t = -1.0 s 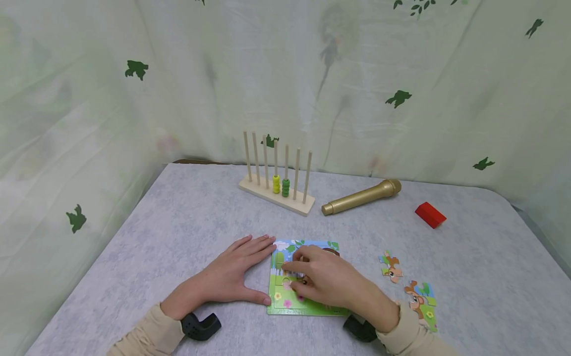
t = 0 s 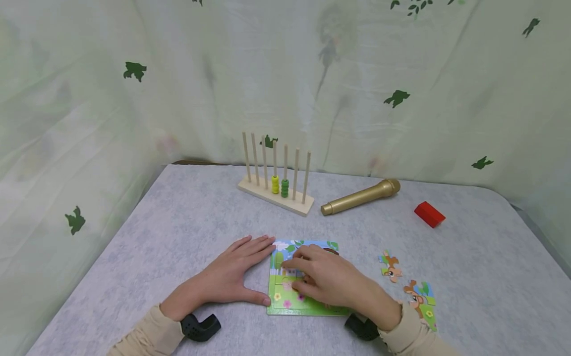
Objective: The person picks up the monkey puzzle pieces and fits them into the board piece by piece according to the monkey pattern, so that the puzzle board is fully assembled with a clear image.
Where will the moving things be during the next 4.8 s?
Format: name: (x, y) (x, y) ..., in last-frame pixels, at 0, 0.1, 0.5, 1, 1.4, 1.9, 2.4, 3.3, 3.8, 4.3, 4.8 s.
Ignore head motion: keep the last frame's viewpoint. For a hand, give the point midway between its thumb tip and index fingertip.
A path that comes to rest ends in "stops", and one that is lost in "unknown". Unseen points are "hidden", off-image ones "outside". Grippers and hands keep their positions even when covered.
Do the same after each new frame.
puzzle piece with monkey eye and body: (391, 267) (391, 267) (391, 267) (391, 267) (391, 267) (391, 267) (391, 267) (390, 267) (390, 267) (383, 267) (373, 266)
right hand: (279, 276) (280, 275) (292, 268) (311, 263) (328, 261) (344, 259) (357, 261) (376, 264) (376, 266) (371, 265) (362, 262)

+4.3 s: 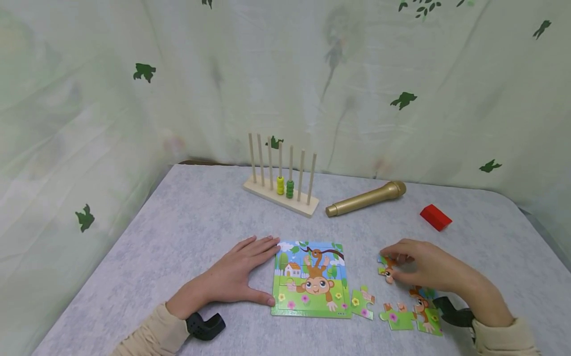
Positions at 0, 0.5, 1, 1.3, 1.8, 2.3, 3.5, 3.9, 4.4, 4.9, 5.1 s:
puzzle piece with monkey eye and body: (389, 269) (379, 268) (371, 268) (364, 269) (347, 271) (332, 275) (312, 278) stops
right hand: (376, 267) (368, 264) (359, 265) (353, 267) (337, 268) (321, 270) (301, 276) (301, 278) (302, 276) (319, 277) (330, 275)

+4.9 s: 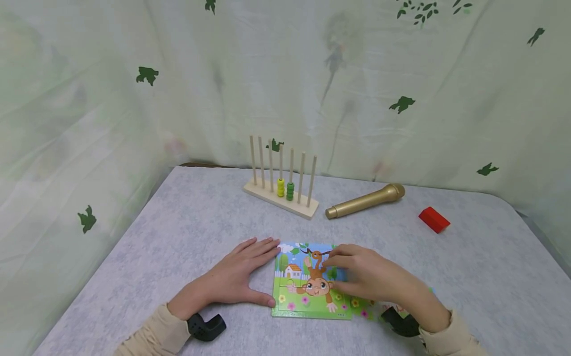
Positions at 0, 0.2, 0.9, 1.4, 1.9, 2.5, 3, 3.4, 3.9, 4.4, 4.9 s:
puzzle piece with monkey ear and tree: (425, 296) (425, 296) (425, 296) (425, 296) (425, 296) (423, 295) (424, 295) (419, 292) (415, 284) (405, 277) (386, 272)
right hand: (319, 278) (330, 276) (365, 267) (385, 267) (397, 281) (406, 293) (413, 296) (409, 293) (403, 287) (392, 280) (375, 276)

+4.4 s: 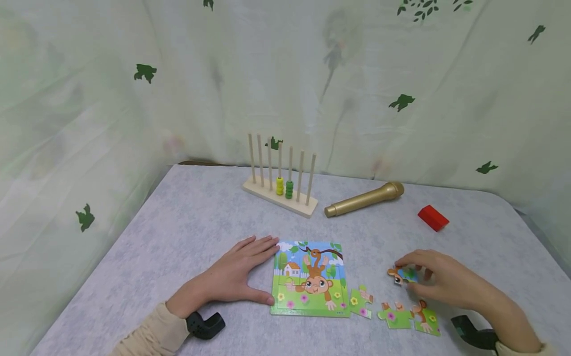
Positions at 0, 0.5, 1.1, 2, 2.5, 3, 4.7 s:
puzzle piece with monkey ear and tree: (403, 276) (384, 270) (354, 269) (334, 275) stops
right hand: (391, 279) (374, 274) (344, 273) (325, 275) (319, 279) (317, 280) (344, 298)

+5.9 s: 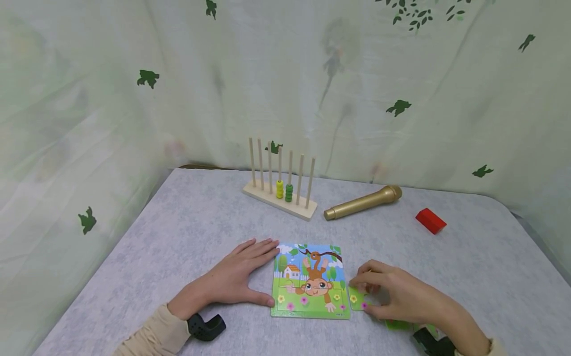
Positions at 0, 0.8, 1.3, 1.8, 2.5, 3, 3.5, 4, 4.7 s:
puzzle corner piece with yellow and pink flowers: (360, 299) (346, 289) (325, 288) (304, 294) (290, 299) stops
right hand: (346, 299) (334, 289) (312, 288) (293, 295) (280, 301) (278, 303) (300, 291) (325, 283) (357, 289)

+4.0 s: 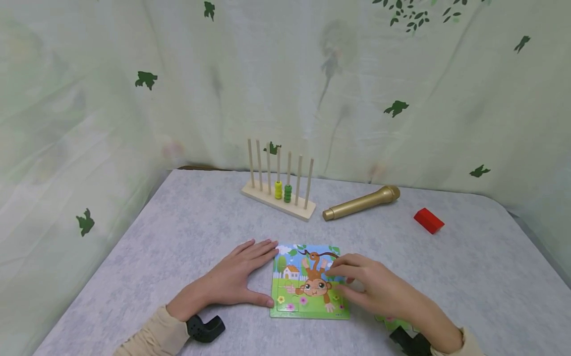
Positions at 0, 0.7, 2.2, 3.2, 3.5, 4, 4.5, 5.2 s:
green puzzle edge piece with pink flower: (394, 323) (394, 323) (394, 318) (384, 307) (381, 305) (372, 297) (358, 294) (337, 295)
right hand: (324, 283) (356, 289) (379, 315) (374, 306) (372, 305) (362, 296) (349, 292) (329, 292)

